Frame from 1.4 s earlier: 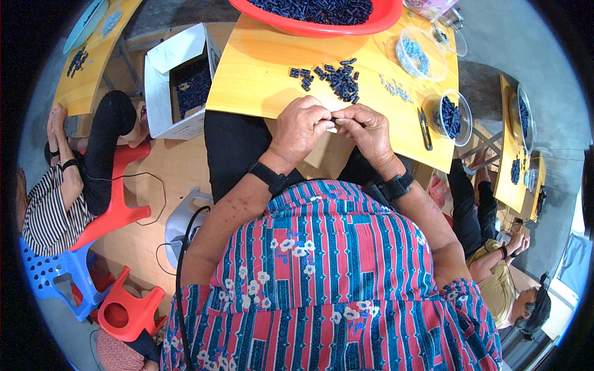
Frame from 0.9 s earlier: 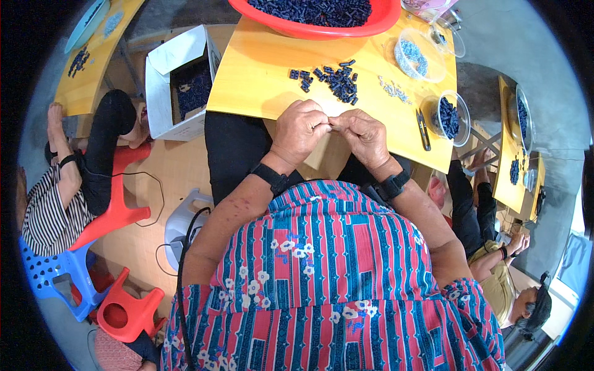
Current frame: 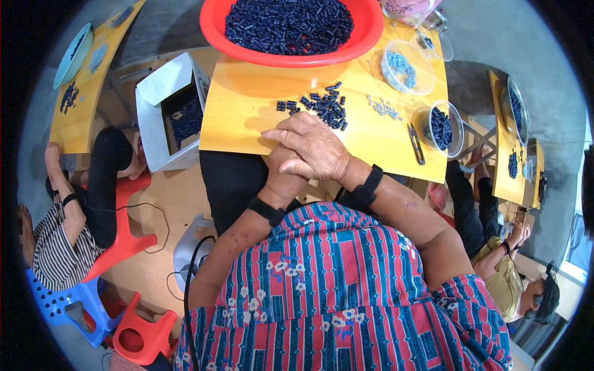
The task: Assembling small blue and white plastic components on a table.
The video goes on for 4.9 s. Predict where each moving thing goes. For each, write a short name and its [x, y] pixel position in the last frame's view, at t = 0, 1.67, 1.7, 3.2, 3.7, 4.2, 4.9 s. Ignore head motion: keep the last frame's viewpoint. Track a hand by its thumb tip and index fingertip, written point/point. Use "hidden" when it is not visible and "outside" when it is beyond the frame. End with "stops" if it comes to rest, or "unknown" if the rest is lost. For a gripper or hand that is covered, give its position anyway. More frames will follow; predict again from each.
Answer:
small dark blue plastic tube: hidden [319, 129] [319, 128] [392, 120] hidden hidden hidden
left hand: [315, 151]/[311, 133] [314, 134]/[317, 130] [313, 134]/[317, 130] [311, 150]/[314, 145] [307, 139]/[309, 135] [310, 147]/[312, 142] [310, 145]/[311, 139]
right hand: [278, 178]/[268, 133] [328, 133]/[320, 120] [326, 133]/[319, 120] [394, 123]/[394, 117] [415, 116]/[412, 107] [344, 120]/[342, 115] [339, 131]/[338, 125]

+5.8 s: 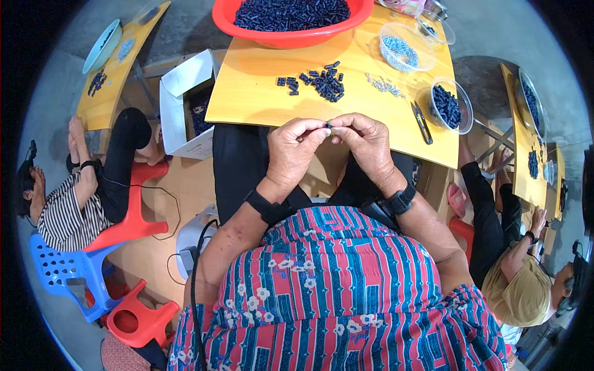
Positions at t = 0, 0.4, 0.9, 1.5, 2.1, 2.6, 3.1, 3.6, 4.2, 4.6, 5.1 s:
small dark blue plastic tube: [328, 125] [331, 127] [330, 133] [330, 138] [334, 131] [322, 121] stops
left hand: [325, 132]/[323, 125] [328, 133]/[328, 128] [326, 135]/[331, 137] [326, 140]/[330, 144] [329, 139]/[327, 136] [318, 130]/[316, 125] stops
right hand: [334, 129]/[331, 126] [335, 131]/[331, 121] [335, 132]/[326, 125] [334, 138]/[327, 135] [337, 135]/[334, 128] [411, 114]/[410, 100] [407, 116]/[407, 111] [402, 117]/[403, 117] [362, 120]/[360, 112] [332, 119]/[325, 118] [332, 118]/[325, 119]

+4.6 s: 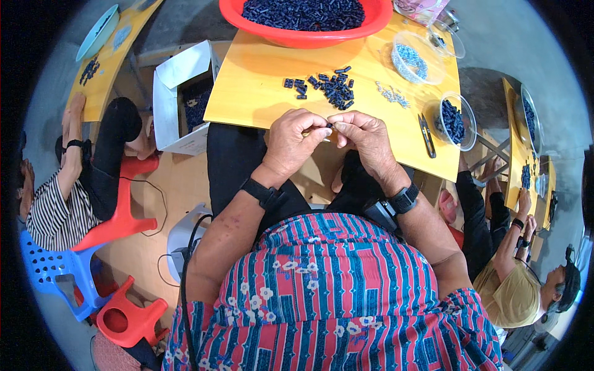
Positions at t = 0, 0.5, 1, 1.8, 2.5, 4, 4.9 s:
right hand: [337, 124]/[329, 122] [336, 122]/[329, 122] [336, 124]/[329, 123] [337, 128]/[334, 120] [342, 130]/[342, 120] stops

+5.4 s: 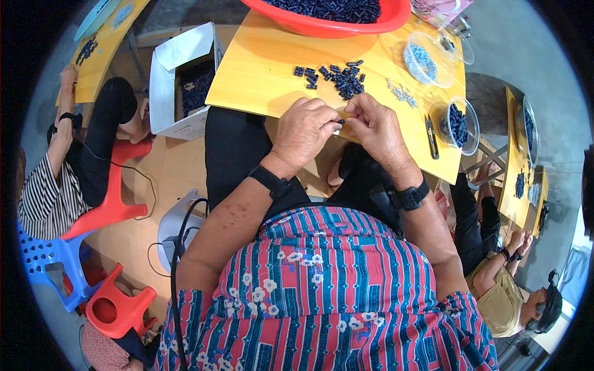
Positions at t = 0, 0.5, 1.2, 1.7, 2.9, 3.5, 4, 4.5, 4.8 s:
small dark blue plastic tube: [341, 122] [340, 122] [343, 116] [344, 122] hidden hidden [344, 122] [345, 120] [422, 108]
left hand: [335, 127]/[333, 121] [336, 126]/[333, 121] [337, 123]/[336, 120] [341, 130]/[337, 125] [351, 166]/[340, 135] [345, 150]/[341, 136] [340, 126]/[340, 120] [339, 124]/[337, 117] [333, 132]/[335, 128]
right hand: [349, 119]/[350, 110] [346, 115]/[345, 108] [349, 116]/[344, 110] [352, 124]/[345, 119] [301, 168]/[292, 118] [308, 171]/[297, 119] [356, 121]/[350, 108] [348, 122]/[346, 116] [422, 115]/[425, 108]

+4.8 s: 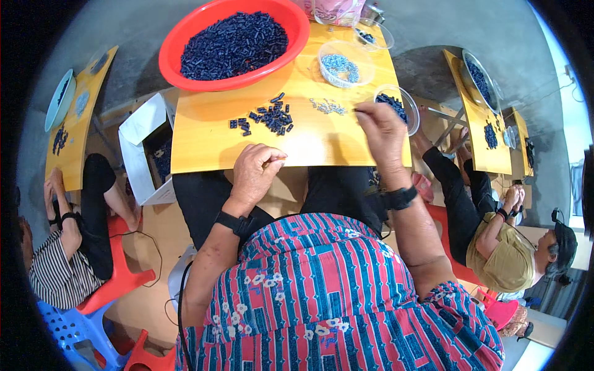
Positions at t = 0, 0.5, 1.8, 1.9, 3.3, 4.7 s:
small dark blue plastic tube: hidden hidden [275, 139] [275, 139] [290, 140] [286, 143]
left hand: [281, 162]/[282, 158] [285, 163]/[285, 162] [290, 167]/[286, 165] [289, 167]/[286, 165] [281, 151]/[276, 143] [283, 149]/[281, 142]
right hand: [357, 116]/[358, 109] [346, 122]/[343, 114] [282, 144]/[280, 139] [282, 145]/[282, 140] [293, 144]/[296, 139] [289, 144]/[290, 146]

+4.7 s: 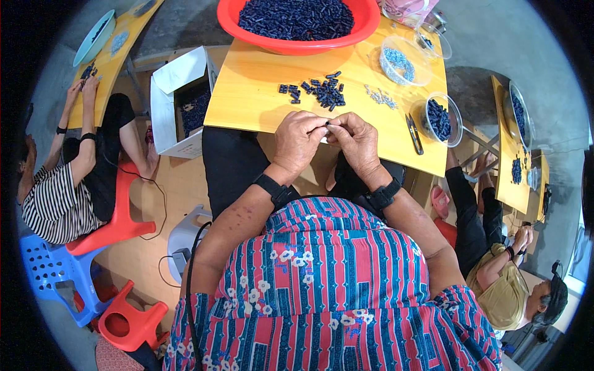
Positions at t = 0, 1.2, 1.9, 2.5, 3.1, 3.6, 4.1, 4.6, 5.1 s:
left hand: [324, 129]/[323, 121] [326, 132]/[319, 129] [324, 139]/[319, 135] [324, 139]/[320, 135] [324, 141]/[322, 135] [329, 139]/[324, 134] [330, 141]/[323, 136] [330, 139]/[323, 136] [331, 136]/[325, 134]
right hand: [331, 125]/[330, 127] [332, 129]/[325, 124] [396, 116]/[395, 115] [392, 117]/[392, 119] [387, 120]/[386, 119] [361, 128]/[359, 123] [338, 134]/[340, 127] stops

